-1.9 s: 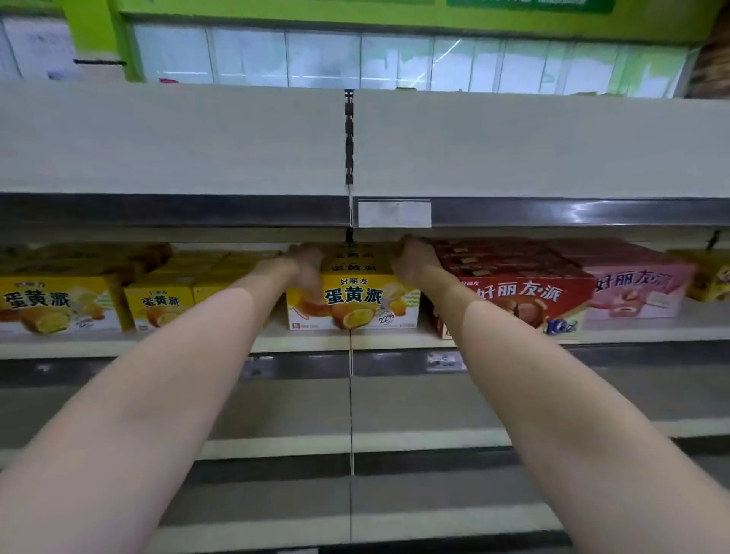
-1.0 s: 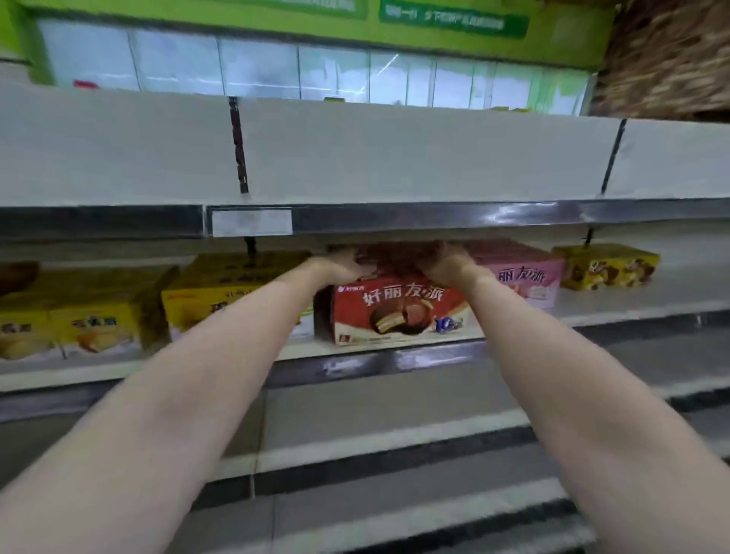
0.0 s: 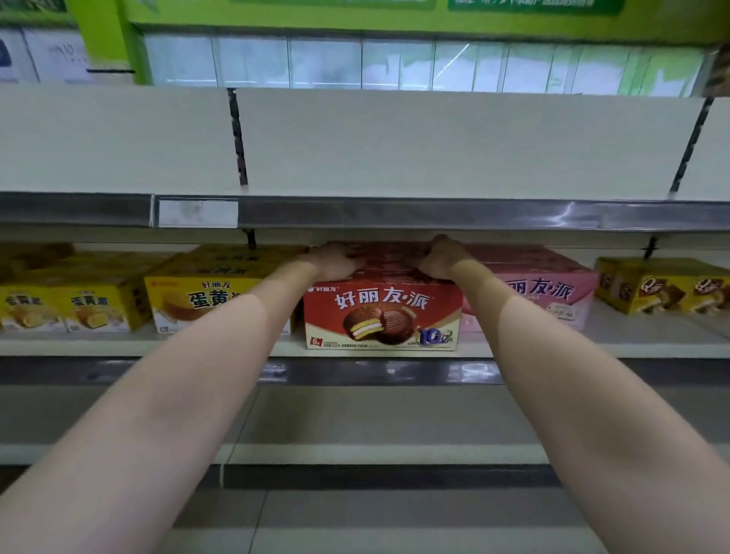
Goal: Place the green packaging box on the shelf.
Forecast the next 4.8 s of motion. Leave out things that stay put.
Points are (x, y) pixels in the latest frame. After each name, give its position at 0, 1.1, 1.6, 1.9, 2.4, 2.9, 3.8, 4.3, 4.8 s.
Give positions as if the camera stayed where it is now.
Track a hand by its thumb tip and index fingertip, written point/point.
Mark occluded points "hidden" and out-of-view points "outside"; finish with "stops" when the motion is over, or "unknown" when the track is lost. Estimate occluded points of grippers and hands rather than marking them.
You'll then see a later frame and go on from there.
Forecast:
left hand: (372, 258)/(362, 261) (365, 245)/(353, 252) (365, 248)/(353, 247) (372, 272)/(369, 249) (346, 331)/(363, 262) (354, 325)/(359, 257) (470, 310)/(474, 252) (515, 312)/(497, 256) (519, 316)/(498, 254)
right hand: (404, 258)/(429, 252) (407, 242)/(420, 250) (399, 252)/(410, 254) (381, 264)/(397, 259) (389, 335)/(395, 259) (382, 330)/(394, 258) (487, 313)/(495, 253) (532, 314)/(522, 256) (546, 311)/(525, 253)

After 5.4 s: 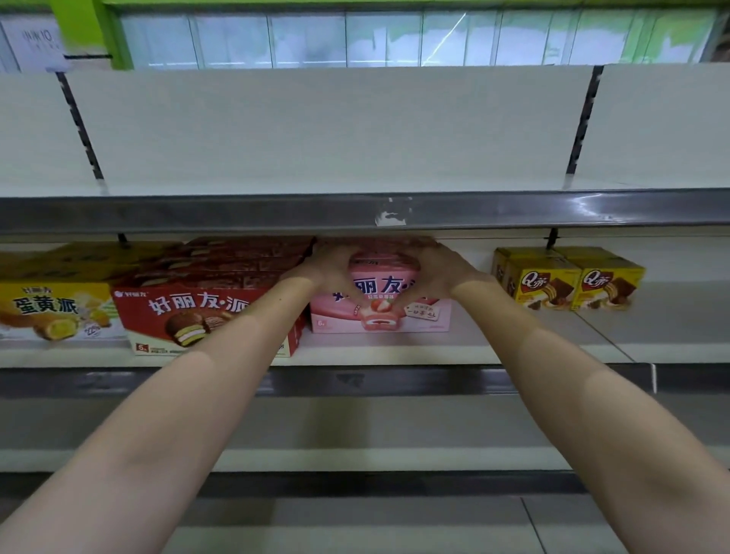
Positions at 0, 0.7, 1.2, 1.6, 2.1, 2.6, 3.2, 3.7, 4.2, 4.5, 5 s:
left hand: (369, 308)/(359, 250) (381, 305)/(373, 254) (430, 284)/(445, 273) (548, 303)/(537, 282) (581, 303)/(580, 254) (568, 309)/(561, 253) (569, 306)/(566, 259) (562, 296)/(535, 261) (559, 293)/(554, 249) (570, 281)/(577, 262) (705, 340)/(720, 325)
right hand: (392, 314)/(392, 254) (391, 310)/(406, 249) (460, 304)/(470, 250) (535, 300)/(547, 257) (599, 304)/(601, 255) (595, 303)/(586, 256) (601, 301)/(588, 255) (599, 297)/(591, 258) (594, 298)/(590, 260) (607, 285)/(611, 251) outside

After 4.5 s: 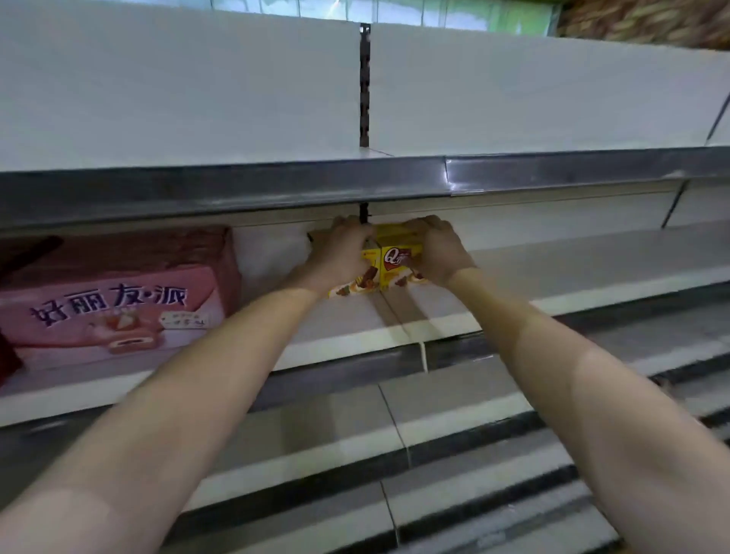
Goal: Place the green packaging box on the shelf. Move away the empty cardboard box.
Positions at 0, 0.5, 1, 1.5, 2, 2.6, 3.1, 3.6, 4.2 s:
left hand: (367, 264)/(375, 242) (463, 315)/(478, 297) outside outside unknown
right hand: (404, 264)/(408, 228) (488, 318)/(494, 299) outside outside unknown

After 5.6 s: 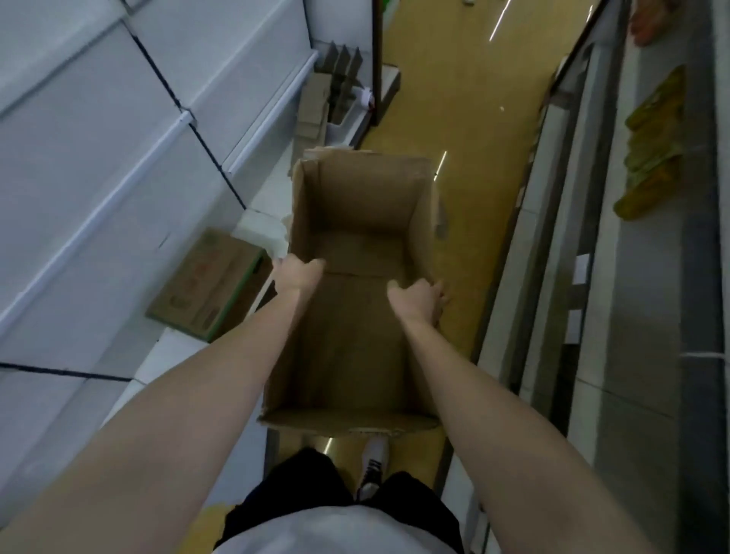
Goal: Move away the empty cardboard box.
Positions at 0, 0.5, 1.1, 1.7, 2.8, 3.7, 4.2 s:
empty brown cardboard box: (356, 297) (407, 209) (443, 90) outside outside outside outside
left hand: (320, 258)/(299, 262) (386, 158)/(363, 166) (431, 38)/(410, 42) outside outside outside outside
right hand: (394, 281)/(411, 289) (434, 184)/(447, 200) (469, 64)/(481, 81) outside outside outside outside

